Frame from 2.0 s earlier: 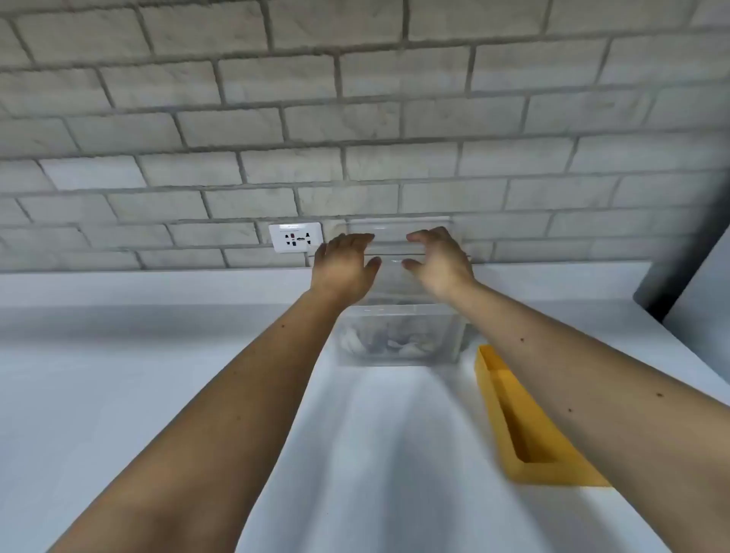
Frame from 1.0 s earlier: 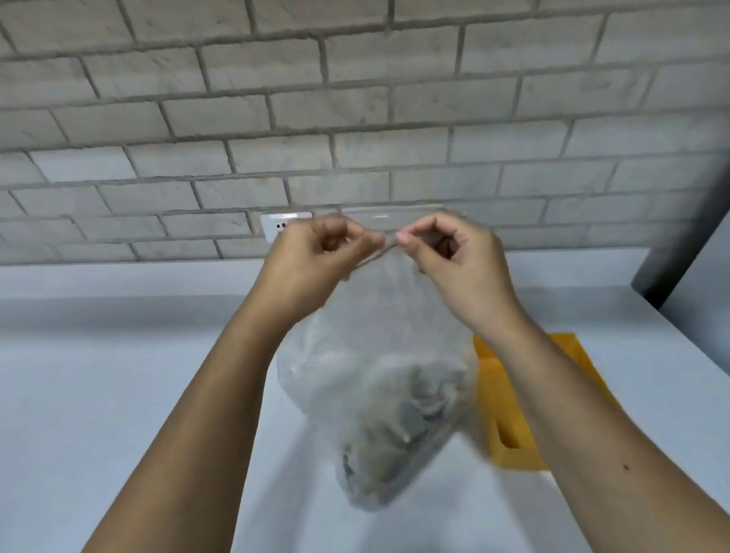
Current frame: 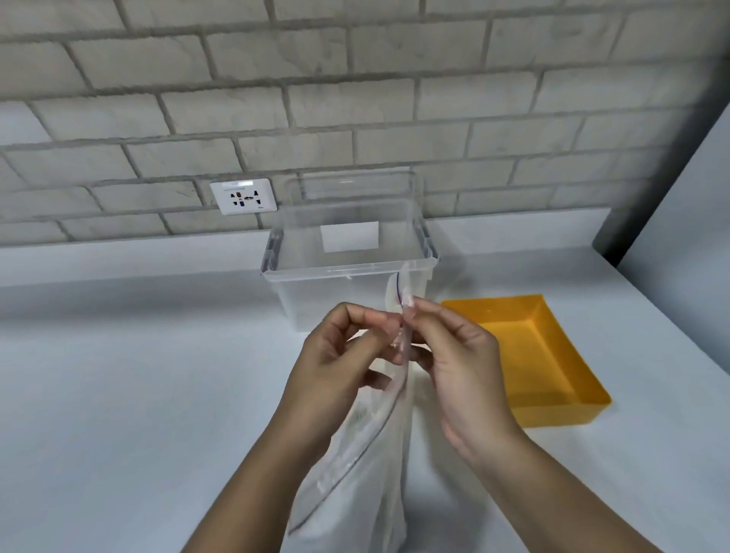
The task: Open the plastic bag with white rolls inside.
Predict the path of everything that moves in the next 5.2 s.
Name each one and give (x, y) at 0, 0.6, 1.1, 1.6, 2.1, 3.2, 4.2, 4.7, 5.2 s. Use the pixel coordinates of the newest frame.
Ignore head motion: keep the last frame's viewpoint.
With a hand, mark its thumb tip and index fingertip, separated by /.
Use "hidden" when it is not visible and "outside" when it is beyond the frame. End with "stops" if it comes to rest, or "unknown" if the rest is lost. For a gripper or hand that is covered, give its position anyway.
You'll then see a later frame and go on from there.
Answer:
clear plastic zip bag of white sachets: (363, 456) (363, 475) (369, 476) (372, 475) (371, 472) (385, 391) (395, 395) (405, 393) (395, 381)
left hand: (397, 331)/(391, 337) (374, 319)/(382, 327) (381, 324)/(385, 333) (386, 343)/(393, 337) (386, 329)/(394, 333) (372, 277)/(362, 255) (395, 371)/(402, 377) (376, 369)/(389, 371) (393, 388)/(414, 394)
right hand: (408, 311)/(395, 308) (393, 333)/(379, 311) (386, 338)/(382, 310) (391, 322)/(385, 314) (400, 312)/(398, 325) (391, 288)/(389, 307) (404, 355)/(403, 364) (412, 373)/(411, 373) (410, 378)/(408, 370)

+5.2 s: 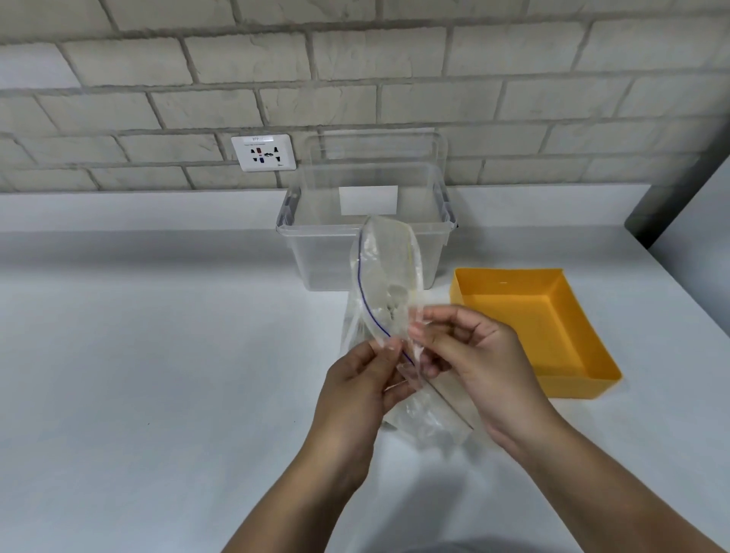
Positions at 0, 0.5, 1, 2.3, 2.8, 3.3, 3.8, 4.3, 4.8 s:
clear plastic zip bag of white sachets: (399, 336) (404, 319) (387, 329) (393, 348) (390, 393) (389, 395) (383, 405) (393, 381) (381, 416)
left hand: (396, 340)/(417, 348) (366, 321)/(380, 326) (297, 265)/(294, 262) (309, 296)/(336, 327) (323, 323)/(368, 349) (323, 329)/(339, 344) (334, 334)/(344, 385) (333, 322)/(373, 340) (342, 308)/(352, 333)
right hand: (413, 329)/(412, 322) (448, 302)/(437, 316) (447, 295)/(451, 315) (427, 287)/(422, 293) (437, 317)/(440, 341) (420, 354)/(411, 344) (401, 361)/(431, 326) (421, 325)/(403, 335) (384, 360)/(372, 355)

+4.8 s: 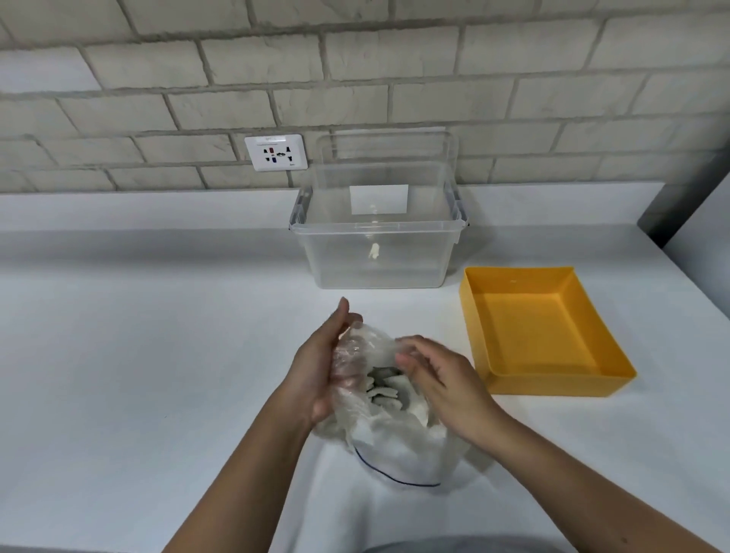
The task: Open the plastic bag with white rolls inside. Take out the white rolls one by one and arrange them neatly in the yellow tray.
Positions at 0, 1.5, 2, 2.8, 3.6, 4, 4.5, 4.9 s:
clear plastic zip bag of white sachets: (394, 410) (389, 387) (394, 374) (381, 375) (389, 364) stops
left hand: (355, 304)/(365, 329) (348, 343)/(344, 342) (334, 342)/(339, 345) (354, 401)/(345, 335) (362, 337)/(350, 332) (555, 363)/(538, 356) (483, 324)/(463, 292) (497, 309)/(470, 291)
right hand: (397, 355)/(385, 350) (435, 347)/(443, 345) (448, 333)/(444, 326) (407, 407)/(414, 330) (434, 334)/(444, 306) (531, 310)/(557, 265) (619, 333)/(600, 330) (602, 320)/(615, 299)

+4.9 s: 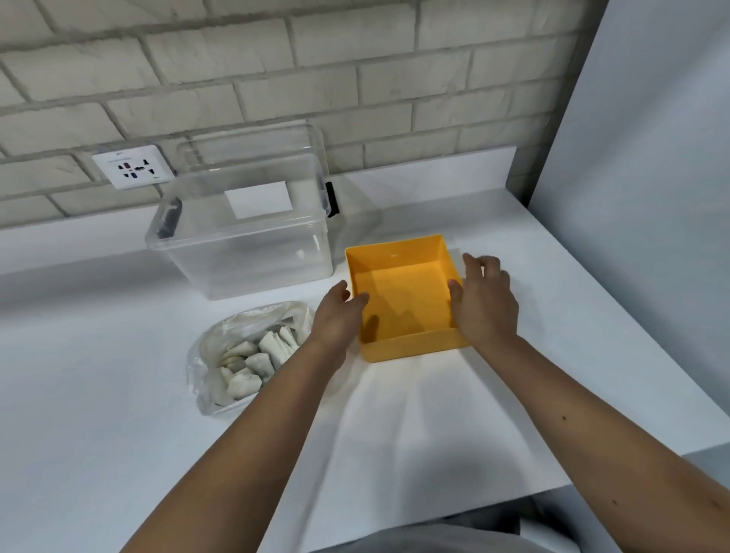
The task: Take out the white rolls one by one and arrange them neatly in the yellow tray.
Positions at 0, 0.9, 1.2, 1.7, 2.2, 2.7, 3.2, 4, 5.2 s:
clear plastic zip bag of white sachets: (251, 359) (258, 376) (246, 375) stops
small stack of white sachets: hidden hidden hidden (197, 357) (233, 364) (221, 354) (208, 359) (240, 358) (243, 363)
left hand: (362, 289)/(342, 276) (256, 415)/(227, 344) (250, 386)/(245, 371) (189, 348)/(196, 354) (218, 370)/(244, 363) (220, 351)/(224, 347) (194, 346)/(204, 350) (230, 356)/(244, 362) (225, 350)/(246, 354)
right hand: (458, 280)/(468, 259) (284, 395)/(289, 331) (274, 385)/(275, 336) (248, 360)/(256, 354) (249, 363)/(252, 358) (278, 337)/(270, 324) (265, 339)/(274, 336) (252, 338)/(263, 328) (238, 342)/(250, 345)

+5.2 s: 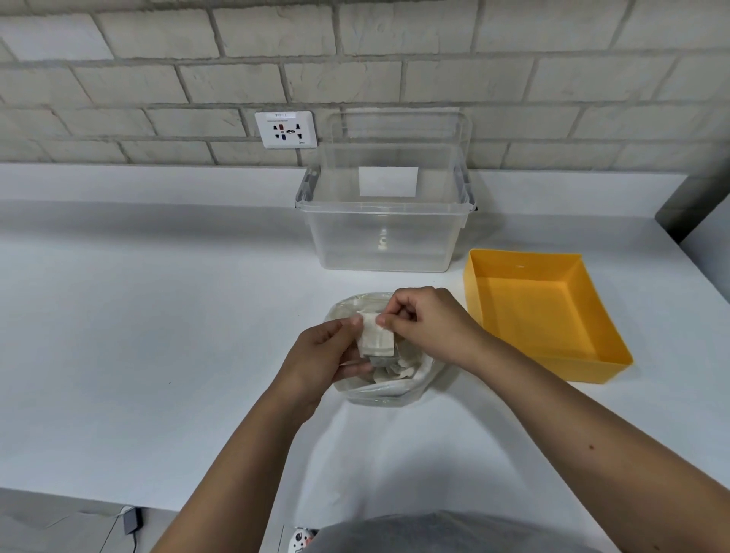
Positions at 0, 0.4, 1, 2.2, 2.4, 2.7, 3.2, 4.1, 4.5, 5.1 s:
small stack of white sachets: (375, 339) (349, 335) (351, 334) (355, 338) (358, 338) (374, 345) (366, 340) (411, 306) (461, 272) (457, 269)
white sachet: hidden hidden hidden hidden hidden hidden (408, 339) (479, 295) (524, 297) (481, 277)
left hand: (363, 322)/(377, 330) (344, 324)/(347, 322) (343, 322)/(349, 322) (347, 326)/(352, 328) (352, 326)/(357, 331) (360, 327)/(374, 337) (360, 332)/(362, 343) (402, 299)/(407, 305) (451, 266)/(454, 267) (447, 259)/(447, 266)
right hand: (375, 318)/(384, 323) (407, 347)/(396, 337) (393, 326)/(396, 331) (399, 363)/(400, 362) (391, 356)/(389, 357) (382, 323)/(379, 322) (411, 313)/(405, 310) (490, 287)/(493, 287) (534, 286)/(525, 283) (481, 260)/(490, 260)

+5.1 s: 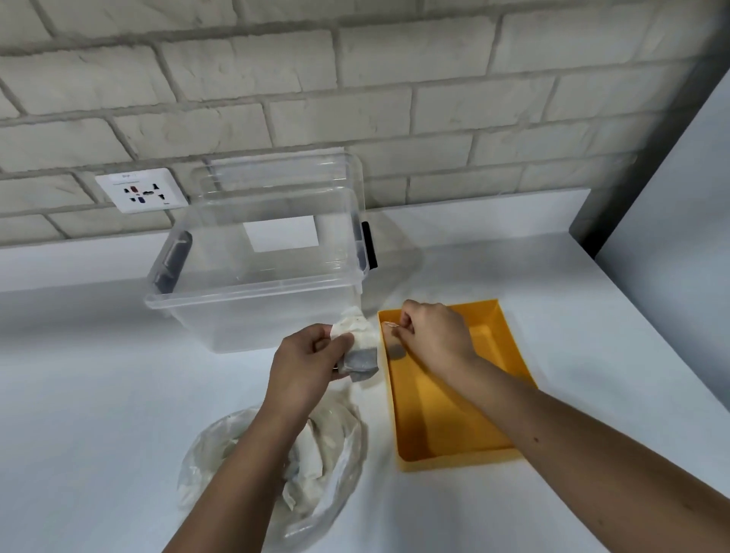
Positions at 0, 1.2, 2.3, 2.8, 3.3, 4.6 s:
small stack of white sachets: (358, 348) (358, 365) (359, 372) (361, 375) (357, 375) (366, 358)
white sachet: hidden (401, 359) hidden hidden (398, 337) hidden
white sachet: hidden hidden (364, 373) (369, 378) (402, 362) hidden
left hand: (345, 338)/(347, 346) (350, 354)/(357, 358) (352, 352)/(363, 361) (355, 348)/(364, 352) (342, 355)/(352, 357) (367, 362)/(370, 359)
right hand: (392, 322)/(402, 319) (406, 351)/(412, 349) (368, 357)/(376, 354) (375, 357)/(382, 358) (407, 351)/(412, 349) (398, 333)/(402, 336)

